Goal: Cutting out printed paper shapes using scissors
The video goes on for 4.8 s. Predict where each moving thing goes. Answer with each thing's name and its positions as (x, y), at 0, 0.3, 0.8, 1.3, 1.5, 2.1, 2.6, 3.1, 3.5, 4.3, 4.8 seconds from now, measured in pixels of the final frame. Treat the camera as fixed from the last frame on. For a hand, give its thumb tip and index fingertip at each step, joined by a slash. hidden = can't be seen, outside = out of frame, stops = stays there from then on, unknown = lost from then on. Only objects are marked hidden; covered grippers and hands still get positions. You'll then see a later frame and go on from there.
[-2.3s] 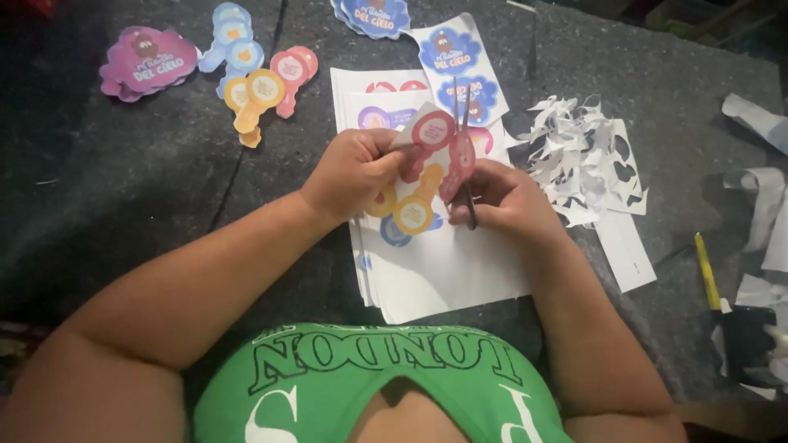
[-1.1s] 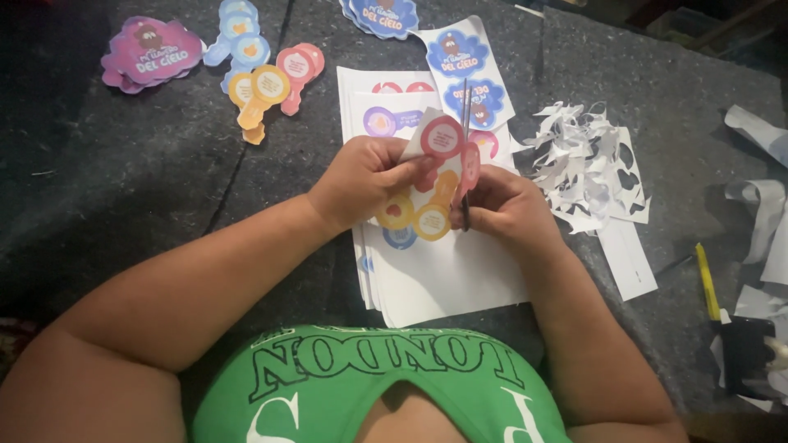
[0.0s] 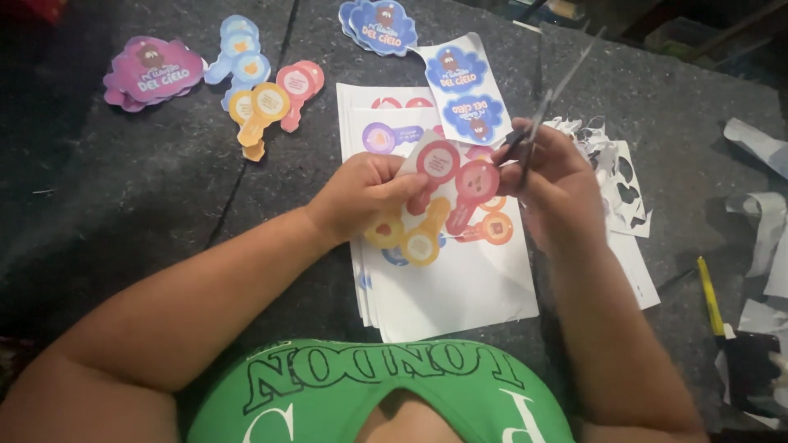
black-handled scissors: (539, 117) (517, 129) (524, 138) (513, 135) (505, 133) (450, 161) stops
paper piece printed with red and yellow keys: (433, 199) (431, 232) (457, 182) (428, 177) (403, 155) (378, 135) (381, 137) (381, 137) (378, 129) (377, 125) (376, 122)
left hand: (421, 180)/(418, 200) (437, 217)/(426, 232) (420, 152)/(424, 185) (450, 231)/(458, 178) (417, 156)/(423, 155) (392, 129)/(400, 131) (397, 137)/(404, 132) (392, 139)/(399, 135) (394, 132)/(398, 122) (391, 130)/(399, 119) (388, 123)/(393, 124)
right hand: (505, 173)/(522, 124) (492, 193)/(503, 137) (499, 166)/(527, 124) (475, 169)/(515, 130) (469, 178)/(500, 133) (440, 218)/(436, 171) (438, 216)/(436, 171) (439, 217)/(436, 173) (444, 213)/(439, 174) (454, 213)/(448, 181) (455, 214)/(448, 183)

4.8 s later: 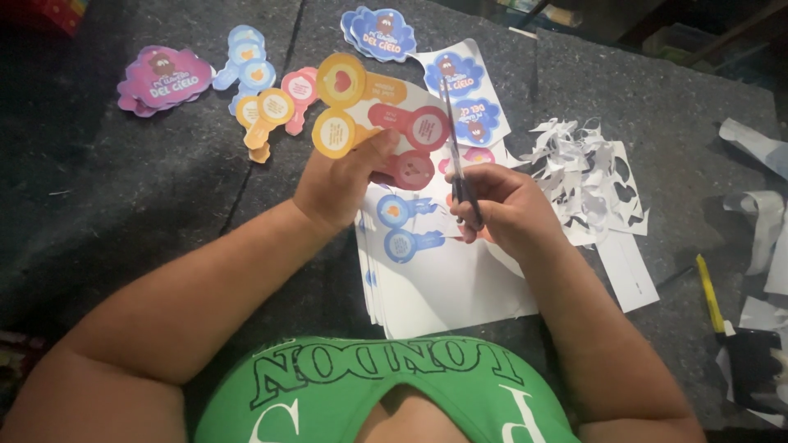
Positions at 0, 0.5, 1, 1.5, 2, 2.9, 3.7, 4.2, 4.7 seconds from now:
black-handled scissors: (456, 158) (460, 164) (455, 166) (455, 170) (460, 160) (437, 173) (446, 166) stops
paper piece printed with red and yellow keys: (380, 121) (376, 112) (371, 103) (371, 101) (394, 80) (380, 87) (394, 93) (392, 88) (401, 81)
left hand: (392, 121)/(396, 123) (382, 120)/(381, 103) (384, 105)/(386, 110) (393, 100)/(390, 128) (382, 93)/(385, 135) (407, 143)/(417, 162) (412, 157)/(416, 177) (412, 152)/(417, 175) (407, 147)/(419, 161)
right hand: (457, 210)/(450, 180) (461, 214)/(454, 187) (460, 215)/(454, 189) (462, 218)/(454, 191) (455, 209)/(451, 182) (434, 230)/(426, 185) (443, 221)/(430, 184) (445, 226)/(435, 187) (444, 224)/(435, 190)

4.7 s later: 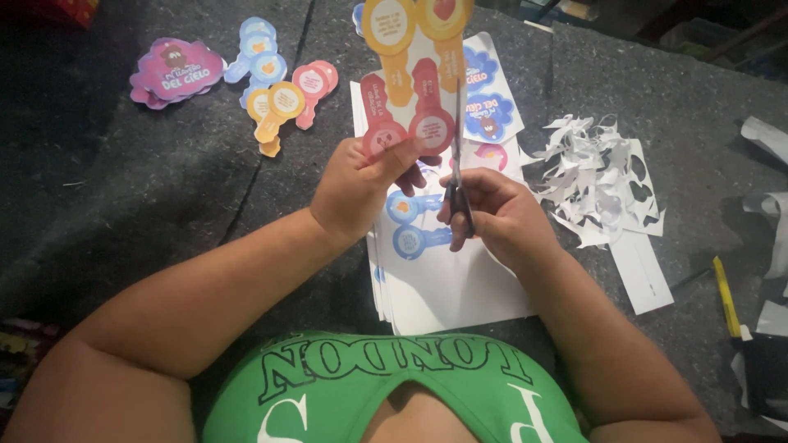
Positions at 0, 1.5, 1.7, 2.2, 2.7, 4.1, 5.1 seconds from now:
paper piece printed with red and yellow keys: (412, 74) (437, 86) stops

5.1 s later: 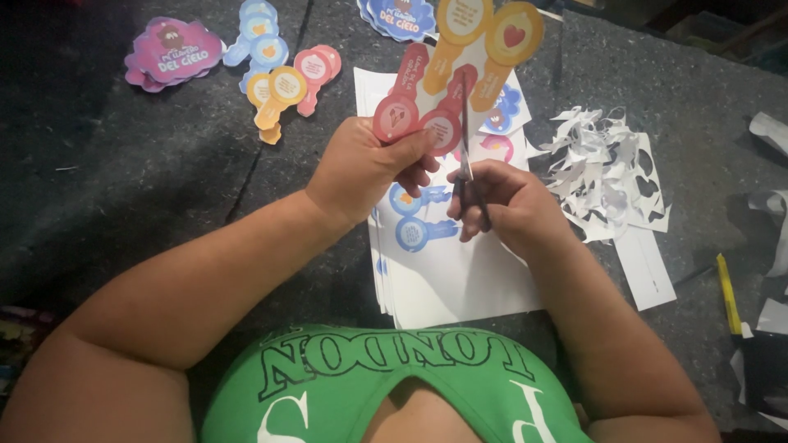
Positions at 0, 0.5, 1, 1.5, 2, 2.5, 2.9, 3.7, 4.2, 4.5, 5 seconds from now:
paper piece printed with red and yellow keys: (453, 76) (455, 81) (459, 86) (460, 91) (462, 94) (449, 95) (445, 95) (443, 92) (441, 91) (444, 88) (452, 78)
left hand: (433, 137)/(435, 150) (433, 139)/(433, 157) (432, 151)/(433, 167) (431, 154)/(430, 171) (434, 158)/(434, 170) (444, 159)/(440, 172) (449, 162)/(440, 178) (452, 161)/(441, 177) (451, 162)/(440, 169) (440, 159)/(433, 175) (437, 137)/(436, 154)

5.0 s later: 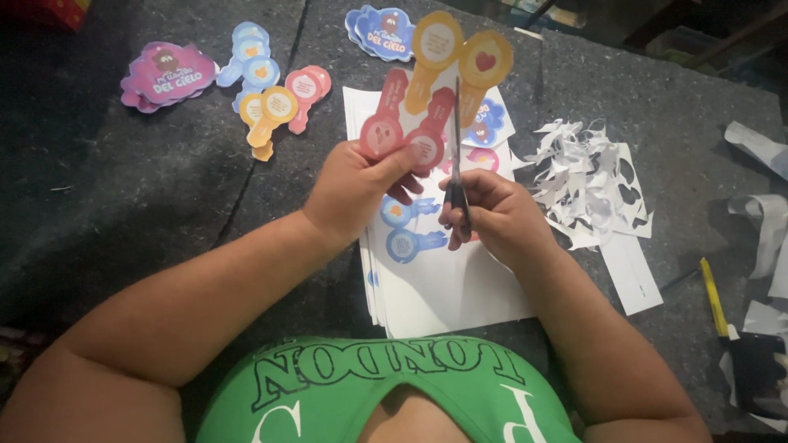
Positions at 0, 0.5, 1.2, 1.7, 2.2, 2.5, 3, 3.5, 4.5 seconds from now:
black-handled scissors: (456, 162) (467, 157) (472, 155) (473, 154) (471, 157) (470, 158) (466, 156) (439, 170) (441, 175)
paper piece printed with red and yellow keys: (435, 96) (448, 111) (454, 116) (455, 112) (452, 112) (448, 113) (447, 109) (422, 123) (426, 132)
left hand: (422, 152)/(423, 168) (422, 161)/(424, 169) (425, 164)/(427, 172) (416, 154)/(418, 161) (409, 141)/(409, 149) (406, 134)/(408, 141) (404, 127)/(409, 127) (411, 144)/(409, 131) (418, 160)/(414, 154)
right hand: (448, 214)/(442, 192) (460, 212)/(449, 181) (463, 210)/(452, 174) (467, 209)/(454, 176) (466, 213)/(457, 181) (465, 215)/(455, 185) (460, 213)/(452, 182) (433, 228)/(422, 197) (448, 226)/(420, 200)

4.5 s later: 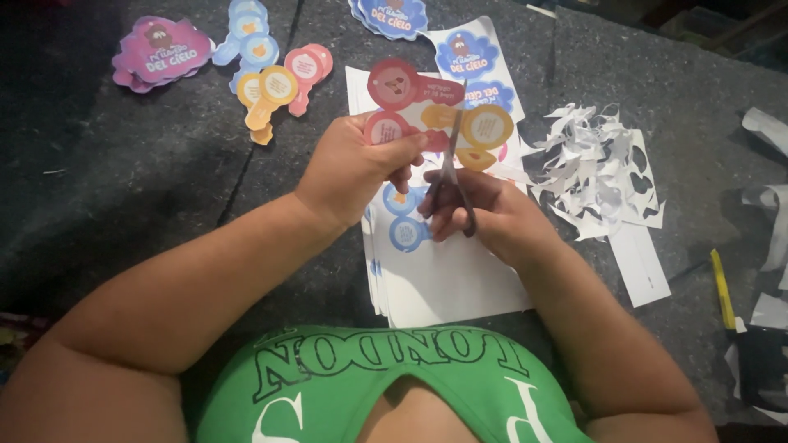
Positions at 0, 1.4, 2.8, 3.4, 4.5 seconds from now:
black-handled scissors: (448, 162) (451, 172) (462, 193) (450, 181) (451, 179)
paper piece printed with red and yellow keys: (433, 117) (431, 124) (431, 138) (432, 136) (440, 133)
left hand: (424, 146)/(420, 140) (417, 152)/(417, 143) (412, 160)/(411, 166) (424, 165)/(416, 169) (422, 155)/(425, 142)
right hand: (455, 216)/(426, 189) (465, 230)/(454, 206) (504, 258)/(472, 242) (467, 232)/(445, 209) (468, 240)/(449, 215)

